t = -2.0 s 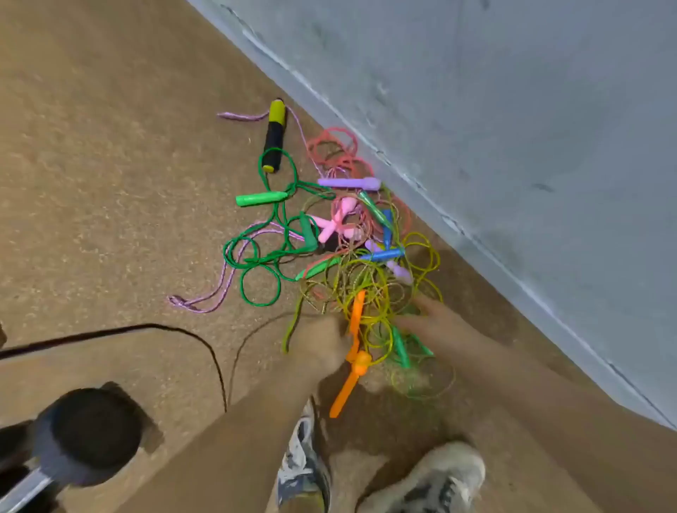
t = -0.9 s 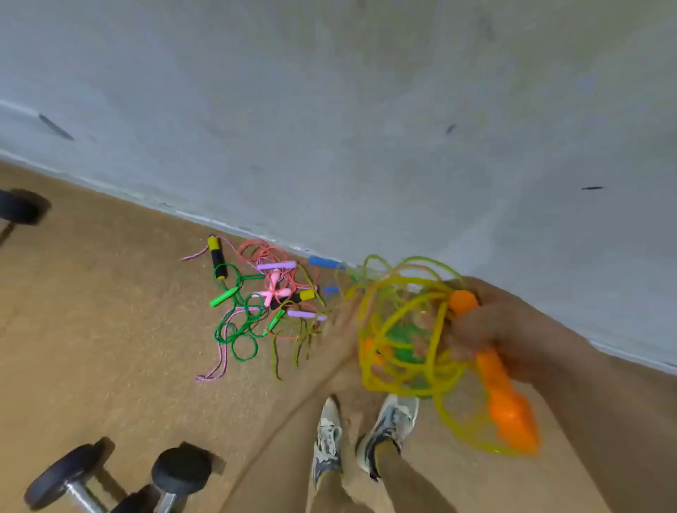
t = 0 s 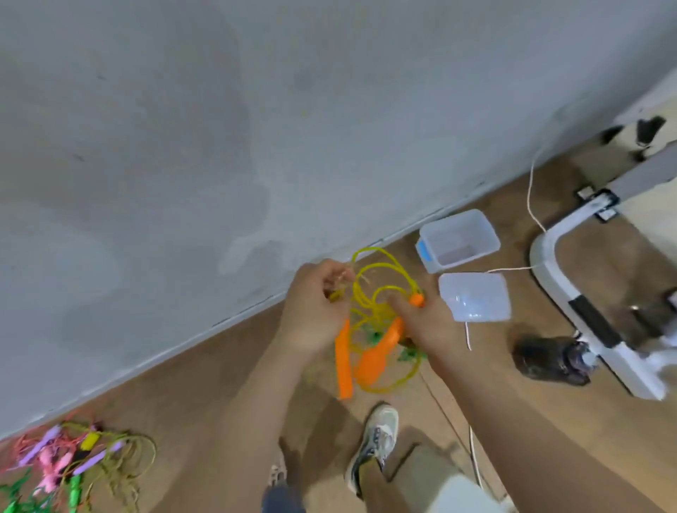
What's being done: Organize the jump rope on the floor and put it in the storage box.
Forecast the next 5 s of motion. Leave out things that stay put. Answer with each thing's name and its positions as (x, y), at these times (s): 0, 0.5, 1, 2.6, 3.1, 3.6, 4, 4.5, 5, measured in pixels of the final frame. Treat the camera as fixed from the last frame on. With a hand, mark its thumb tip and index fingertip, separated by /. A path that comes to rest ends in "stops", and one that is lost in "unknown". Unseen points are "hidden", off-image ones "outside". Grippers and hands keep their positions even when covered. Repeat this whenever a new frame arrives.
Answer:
yellow jump rope with orange handles: (376, 323) (400, 283) (382, 286) stops
olive jump rope with purple handles: (111, 460) (111, 460) (111, 460) (111, 460) outside outside outside (105, 426) (288, 293)
coral jump rope with pink handles: (48, 457) (48, 457) (48, 457) (48, 457) outside outside outside (2, 445) (253, 289)
thin jump rope with metallic green handles: (391, 347) (412, 319) (408, 312) stops
thin jump rope with blue handles: (250, 339) (306, 325) stops
left hand: (347, 297)/(360, 279) (389, 257)/(396, 245) (166, 367)/(185, 344) (118, 463)/(109, 460) outside outside outside outside (281, 330)/(284, 319)
right hand: (383, 289)/(398, 301) (437, 258)/(435, 234) (297, 324)/(273, 323) (92, 459)/(67, 447) outside outside outside (112, 432)/(106, 438) (285, 256)/(268, 259)

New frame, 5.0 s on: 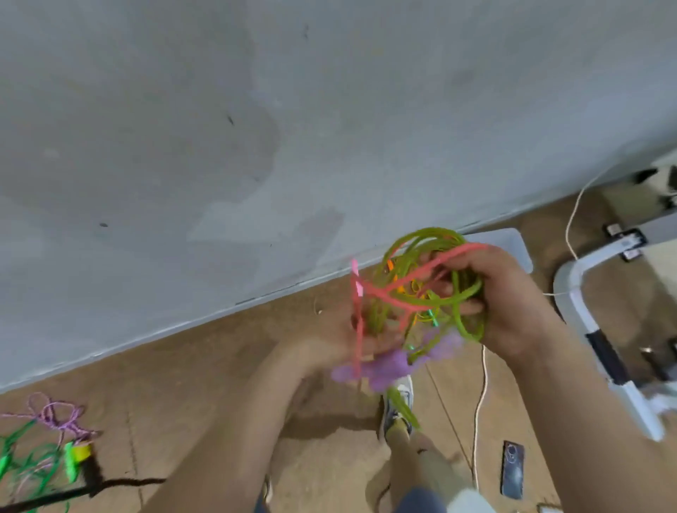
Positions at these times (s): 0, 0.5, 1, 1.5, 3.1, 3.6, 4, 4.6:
pink jump rope with black and yellow handles: (72, 439) (72, 439) (72, 439) (72, 439) (52, 418) (76, 394) outside outside
olive jump rope with purple handles: (423, 307) (491, 258) (394, 301) stops
coral jump rope with pink handles: (386, 296) (497, 257) (375, 313) stops
green jump rope with bright green handles: (30, 465) (30, 465) (30, 465) (30, 465) (86, 455) (97, 421) outside outside
left hand: (381, 337)/(380, 325) (478, 267)/(472, 238) (217, 408)/(232, 388) outside (48, 444)/(34, 469) (27, 453)/(28, 451) outside outside
right hand: (436, 268)/(420, 270) (525, 270)/(525, 240) (373, 324)/(353, 325) outside outside (22, 437)/(23, 431) unknown

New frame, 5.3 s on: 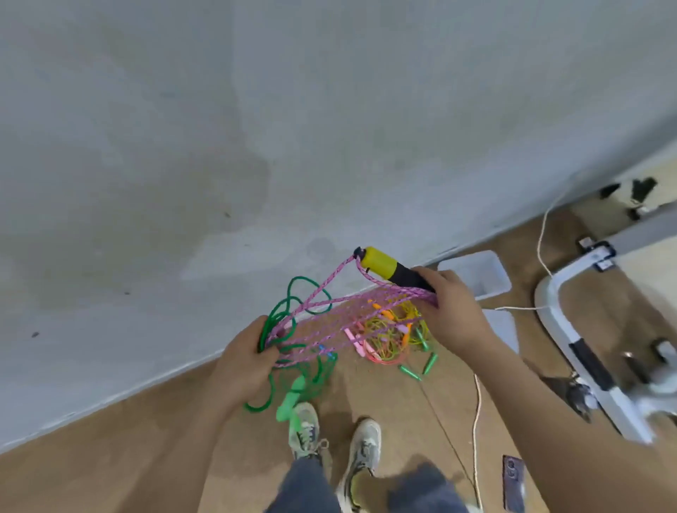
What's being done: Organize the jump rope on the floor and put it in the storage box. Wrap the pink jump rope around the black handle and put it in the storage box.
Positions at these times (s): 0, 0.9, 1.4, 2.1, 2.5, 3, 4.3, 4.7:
pink jump rope with black and yellow handles: (370, 288) (406, 326) (401, 340) (475, 417) (428, 447) (435, 437) (472, 431) (483, 443)
green jump rope with bright green handles: (291, 349) (331, 332) stops
left hand: (268, 353)/(285, 340) (379, 336)/(386, 330) (381, 344)/(382, 336) (443, 368)/(445, 365) (402, 408)/(401, 416) (398, 377)/(405, 392) (438, 380)/(433, 374) (445, 388)/(437, 390)
right hand: (414, 300)/(410, 268) (421, 330)/(412, 325) (395, 351)/(390, 345) (478, 355)/(476, 373) (490, 331)/(491, 345) (429, 392)/(417, 379) (445, 402)/(434, 397) (465, 429)/(437, 416)

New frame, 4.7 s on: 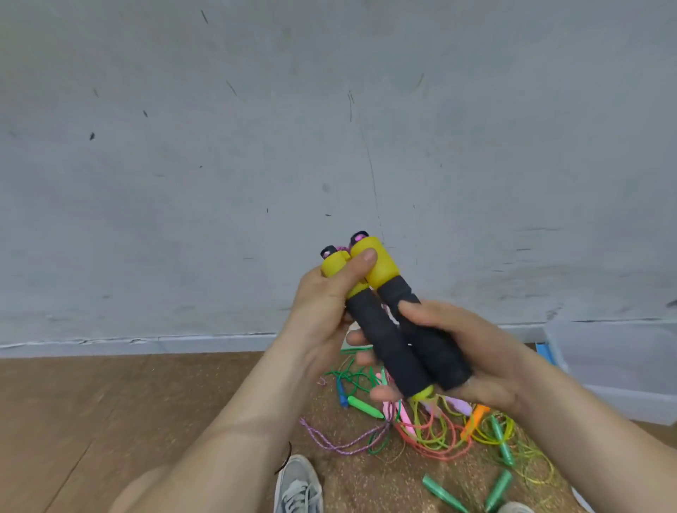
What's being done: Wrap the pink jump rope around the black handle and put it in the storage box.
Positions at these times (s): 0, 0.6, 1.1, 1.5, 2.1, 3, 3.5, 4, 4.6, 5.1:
pink jump rope with black and yellow handles: (394, 317) (354, 280) (384, 270) (386, 312) (377, 375) (408, 286) (394, 308) (388, 395) (385, 326) (401, 287)
left hand: (377, 257)/(370, 272) (300, 210)/(328, 236) (339, 266)/(339, 264) (353, 344)/(362, 335) (378, 383)/(381, 375) (386, 312)/(387, 326) (353, 364)/(372, 332) (394, 388)/(379, 373) (364, 332)/(355, 334) (378, 318)/(384, 321)
right hand: (384, 324)/(355, 317) (363, 304)/(321, 305) (374, 316)/(385, 306) (421, 349)/(410, 333) (423, 366)/(374, 347) (421, 348)/(432, 341) (424, 347)/(417, 339) (432, 390)/(418, 386) (409, 372)/(396, 361) (405, 306)/(398, 313)

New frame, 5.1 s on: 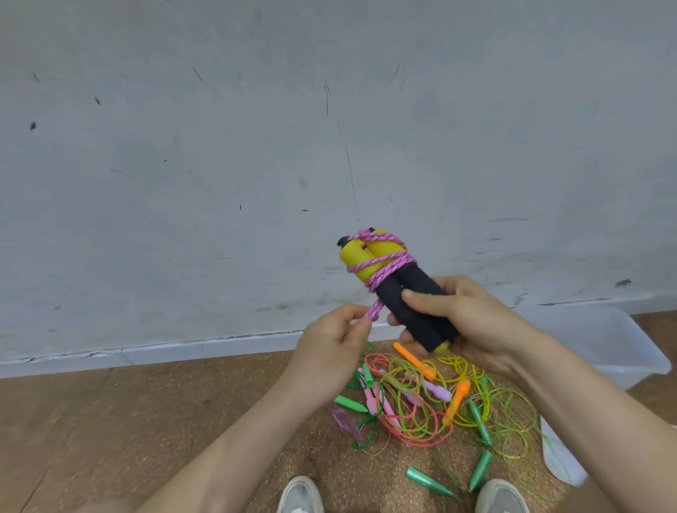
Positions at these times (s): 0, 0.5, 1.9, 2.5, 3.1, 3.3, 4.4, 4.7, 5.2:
pink jump rope with black and yellow handles: (391, 280) (384, 345) (384, 283) (384, 353) (384, 317) (387, 287) (382, 396) (387, 298) (389, 289)
left hand: (369, 313)/(375, 316) (362, 369)/(356, 364) (386, 330)/(398, 354) (378, 350)/(356, 351) (365, 333)/(363, 331) (409, 343)/(413, 352) (377, 344)/(383, 349) (379, 349)/(402, 358) (384, 335)/(390, 361)
right hand: (398, 299)/(390, 307) (396, 365)/(401, 362) (413, 260)/(410, 288) (373, 317)/(413, 315) (413, 268)/(422, 296) (433, 261)/(428, 281) (376, 323)/(413, 337) (418, 261)/(426, 285) (436, 268)/(434, 291)

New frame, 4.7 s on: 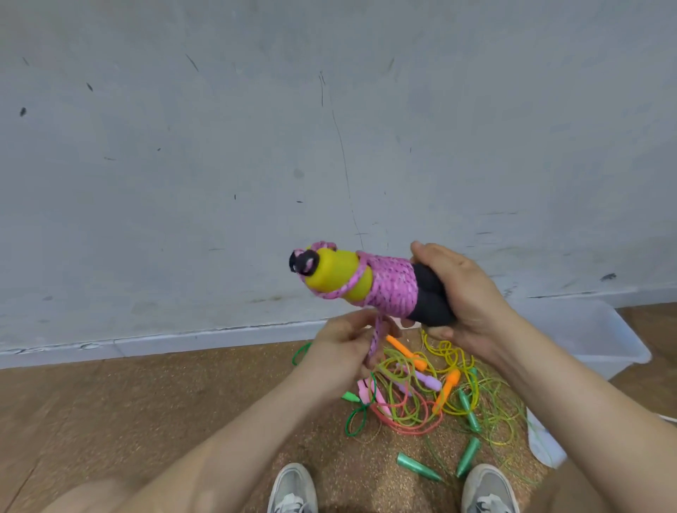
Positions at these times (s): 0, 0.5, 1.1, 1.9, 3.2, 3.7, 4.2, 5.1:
pink jump rope with black and yellow handles: (379, 283) (381, 276) (373, 365) (364, 333) (351, 342) (367, 346) (351, 335) (345, 316)
left hand: (371, 334)/(392, 341) (376, 320)/(381, 345) (367, 340)/(348, 340) (353, 336)/(365, 343) (338, 350)/(331, 340) (349, 348)/(334, 336) (346, 334)/(345, 321) (331, 323)/(322, 308)
right hand: (409, 247)/(416, 270) (427, 256)/(425, 277) (371, 305)/(392, 317) (392, 260)/(398, 293) (364, 319)/(379, 314) (330, 372)/(335, 310) (321, 359)/(335, 314) (333, 322)/(334, 277)

